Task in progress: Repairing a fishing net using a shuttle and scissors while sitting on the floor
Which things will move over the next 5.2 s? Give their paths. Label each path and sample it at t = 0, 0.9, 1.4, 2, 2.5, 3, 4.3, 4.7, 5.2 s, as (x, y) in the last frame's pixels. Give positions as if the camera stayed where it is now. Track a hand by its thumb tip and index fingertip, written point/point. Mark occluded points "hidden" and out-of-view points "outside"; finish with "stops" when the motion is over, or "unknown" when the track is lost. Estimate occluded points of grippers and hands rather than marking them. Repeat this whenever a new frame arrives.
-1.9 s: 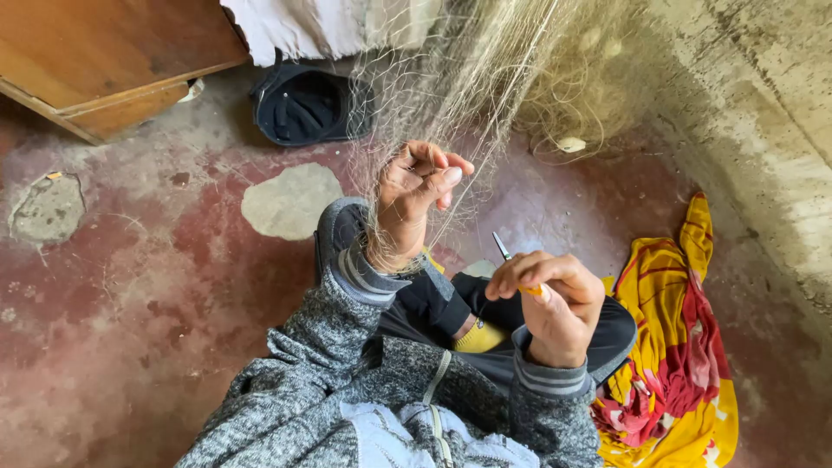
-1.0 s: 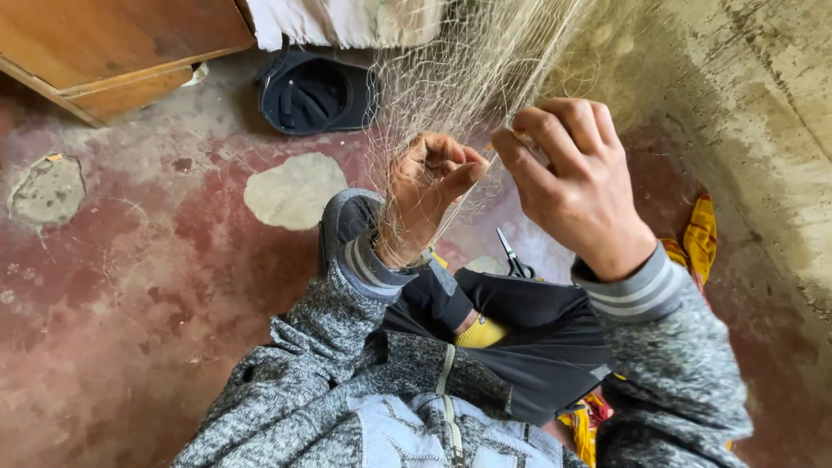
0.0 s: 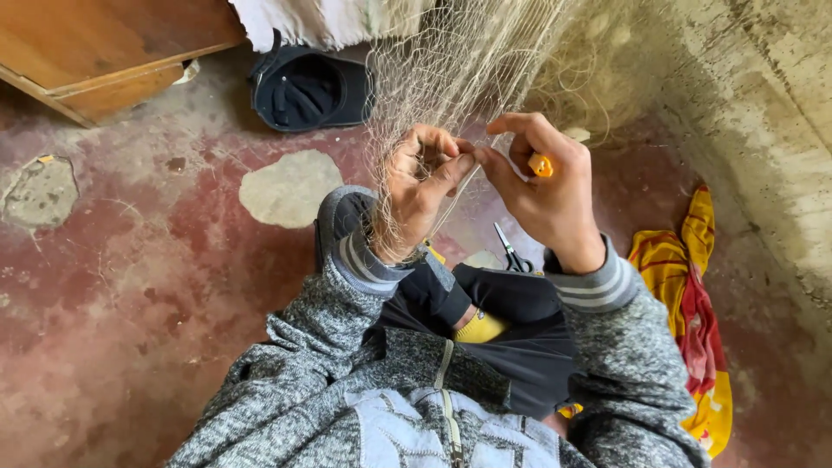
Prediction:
pale nylon fishing net: (452, 72) (464, 71) (462, 69) (471, 66) (475, 69) (459, 67) (451, 66) (432, 69) (430, 72)
orange netting shuttle: (539, 165) (548, 187) (578, 194) (536, 300) (472, 311) (530, 134) (492, 117) (501, 104) (629, 155)
left hand: (476, 153)/(456, 151) (475, 162)/(454, 150) (475, 159)/(454, 153) (453, 146)/(445, 137) (477, 147)/(452, 135) (445, 144)/(440, 139) (459, 157)/(463, 148) (449, 166)/(444, 183) (428, 162)/(434, 165)
right hand: (479, 150)/(489, 134) (483, 161)/(483, 157) (516, 175)/(529, 135) (538, 286)/(511, 244) (465, 295)/(437, 269) (549, 128)/(539, 120) (522, 105)/(496, 98) (505, 96)/(488, 90) (612, 161)/(598, 149)

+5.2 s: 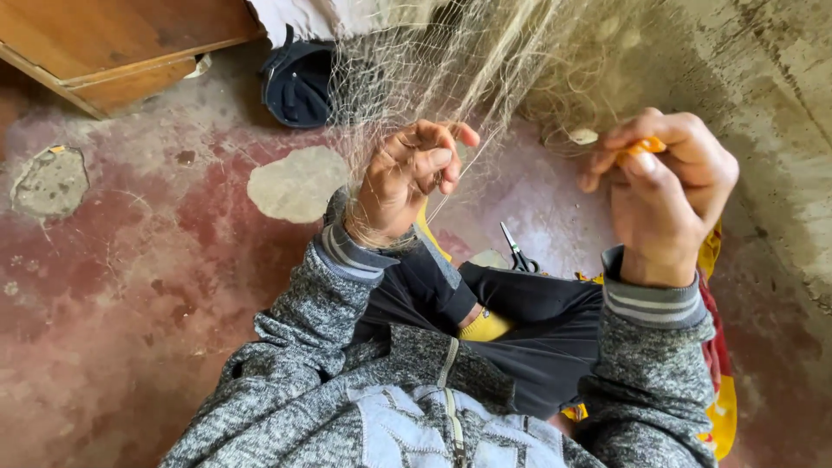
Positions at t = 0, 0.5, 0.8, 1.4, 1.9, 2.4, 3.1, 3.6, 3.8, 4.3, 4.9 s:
pale nylon fishing net: (449, 65) (454, 67) (451, 64) (461, 64) (474, 61) (450, 59) (436, 57) (446, 57) (450, 54) (456, 49) (470, 52)
orange netting shuttle: (646, 147) (543, 140) (589, 112) (579, 181) (534, 170) (500, 100) (479, 130) (484, 126) (487, 125) (463, 142) (490, 133)
left hand: (444, 154)/(449, 157) (444, 151)/(444, 147) (428, 152)/(430, 144) (440, 146)/(435, 144) (468, 129)/(444, 129) (466, 135)/(440, 133) (462, 145)/(446, 134) (464, 142)/(445, 136) (465, 132)/(448, 131) (453, 130)/(442, 123) (464, 127)/(453, 118)
right hand: (630, 152)/(615, 141) (567, 136)/(550, 121) (608, 104)/(582, 105) (598, 162)/(588, 160) (523, 169)/(513, 160) (500, 94)/(494, 105) (511, 104)/(480, 112) (516, 109)/(487, 110) (520, 125)/(483, 118) (482, 118)/(463, 125) (474, 133)/(475, 128)

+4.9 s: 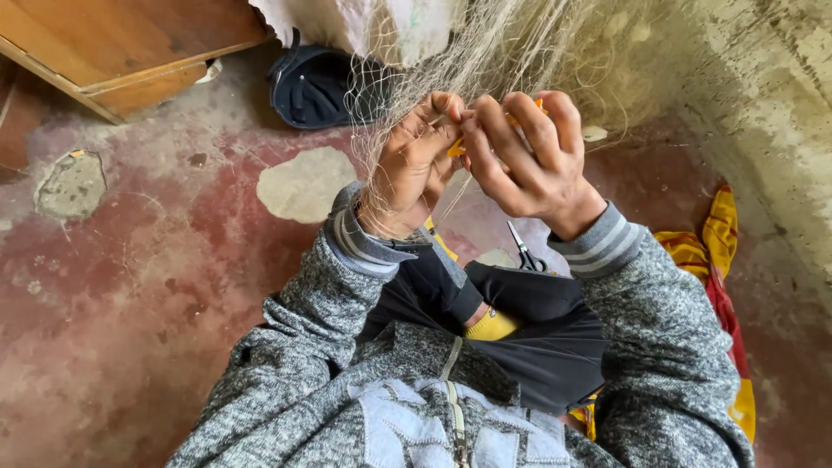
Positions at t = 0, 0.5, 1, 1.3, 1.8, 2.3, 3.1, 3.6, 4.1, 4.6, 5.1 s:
pale nylon fishing net: (468, 49) (469, 48) (462, 56) (454, 58) (453, 58) (456, 59) (454, 60) (447, 62) (449, 62) (447, 62) (461, 61)
orange netting shuttle: (487, 130) (517, 227) (581, 156) (532, 153) (539, 151) (538, 171) (552, 151) (532, 115) (498, 96) (505, 123) (402, 282)
left hand: (463, 125)/(452, 116) (452, 115)/(445, 117) (450, 130)/(441, 127) (446, 133)/(435, 128) (449, 134)/(437, 129) (450, 135)/(439, 130) (452, 142)/(441, 135) (445, 149)/(437, 141) (453, 150)/(447, 145) (452, 144)/(443, 141) (449, 141)/(443, 139)
right hand: (472, 131)/(473, 126) (529, 240)/(519, 241) (563, 140)/(565, 149) (515, 144)/(497, 134) (509, 141)/(499, 134) (508, 161)/(496, 152) (527, 131)/(519, 119) (541, 120)/(529, 105) (509, 99)/(492, 99) (494, 124)/(501, 110) (406, 260)/(405, 269)

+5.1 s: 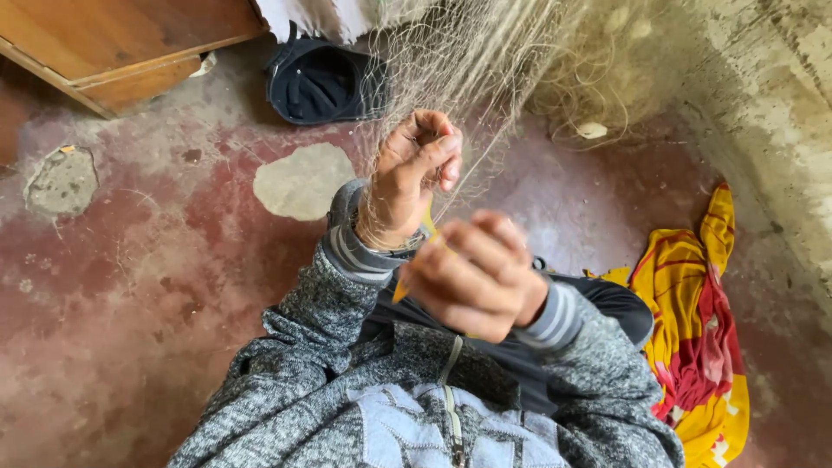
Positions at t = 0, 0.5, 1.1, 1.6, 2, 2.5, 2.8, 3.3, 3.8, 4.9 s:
pale nylon fishing net: (465, 58) (467, 60) (467, 61) (464, 61) (464, 60) (455, 58) (450, 57) (442, 59) stops
orange netting shuttle: (404, 287) (570, 227) (511, 139) (511, 140) (510, 179) (522, 139) (516, 116) (503, 116) (475, 134) (522, 135)
left hand: (452, 141)/(446, 139) (447, 142)/(442, 135) (456, 149)/(447, 141) (451, 151)/(445, 145) (450, 153)/(445, 141) (446, 149)/(444, 138) (448, 142)/(443, 134) (447, 146)/(442, 137) (448, 154)/(443, 143) (445, 158)/(446, 148)
right hand: (409, 264)/(408, 274) (577, 226)/(571, 223) (532, 133)/(516, 128) (514, 141)/(511, 130) (507, 182)/(500, 176) (534, 134)/(526, 122) (514, 110)/(501, 107) (504, 110)/(488, 114) (500, 122)/(481, 123) (524, 142)/(516, 124)

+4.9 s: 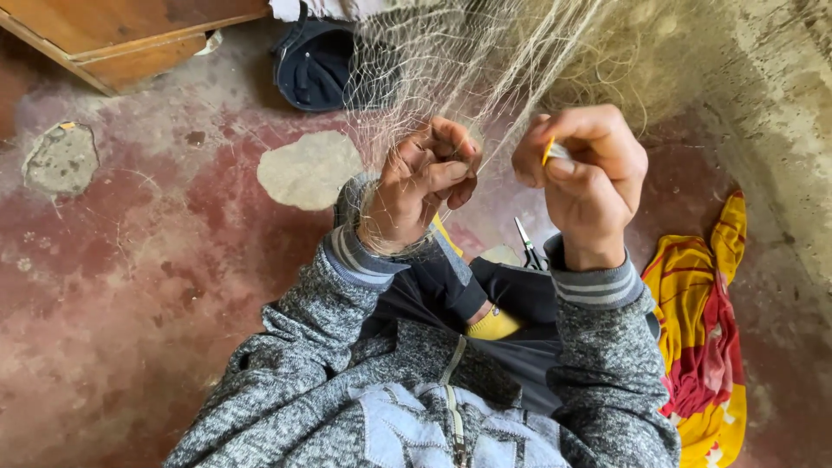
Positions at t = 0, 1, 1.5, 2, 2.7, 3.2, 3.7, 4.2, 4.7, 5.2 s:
pale nylon fishing net: (462, 62) (496, 50) (490, 24) (505, 41) (513, 34) (509, 37) (503, 22) (504, 16) (506, 23) (514, 30)
orange netting shuttle: (550, 149) (706, 226) (558, 163) (530, 191) (515, 202) (524, 208) (529, 203) (493, 215) (553, 140) (574, 164)
left hand: (464, 167)/(465, 156) (467, 165)/(469, 154) (472, 135)/(473, 95) (489, 126)/(500, 121) (515, 119)/(514, 110) (512, 116)/(508, 112) (468, 96)/(481, 106) (461, 106)/(477, 98) (457, 111)/(471, 118) (442, 109)/(452, 127)
right hand: (551, 157)/(545, 138) (730, 224)/(726, 221) (525, 160)/(525, 133) (516, 176)/(499, 170) (501, 182)/(483, 167) (517, 185)/(490, 176) (516, 178)/(503, 155) (483, 183)/(466, 161) (516, 134)/(507, 125) (540, 153)/(533, 152)

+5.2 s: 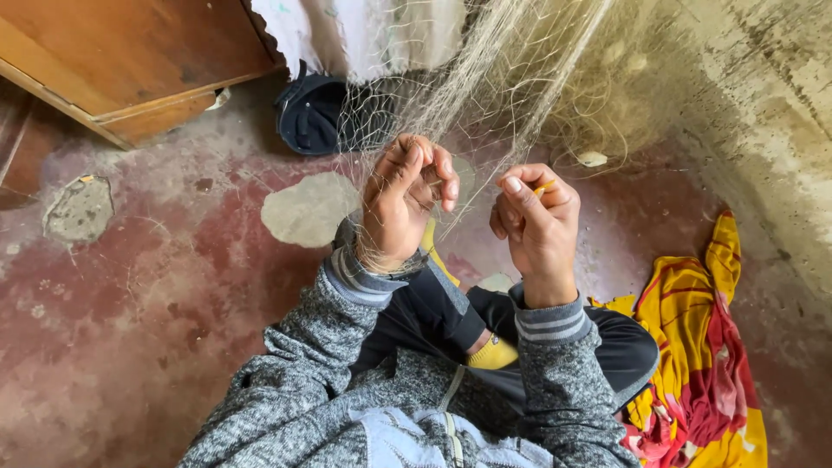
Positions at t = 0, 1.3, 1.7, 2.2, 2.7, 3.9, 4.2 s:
pale nylon fishing net: (474, 78) (480, 75) (481, 73) (493, 71) (506, 73) (505, 64) (512, 65)
orange netting shuttle: (542, 190) (547, 198) (549, 197) (555, 202) (560, 207) (574, 249) (601, 288)
left hand: (416, 147)/(427, 162) (413, 156)/(420, 169) (430, 149)/(435, 149) (455, 152)/(463, 150) (455, 168)/(473, 170) (454, 154)/(455, 144) (471, 167)/(473, 151)
right hand: (510, 181)/(504, 180) (515, 186)/(509, 189) (515, 185)/(508, 185) (524, 188)/(517, 188) (529, 193)/(522, 190) (557, 232)/(532, 211) (595, 273)/(547, 241)

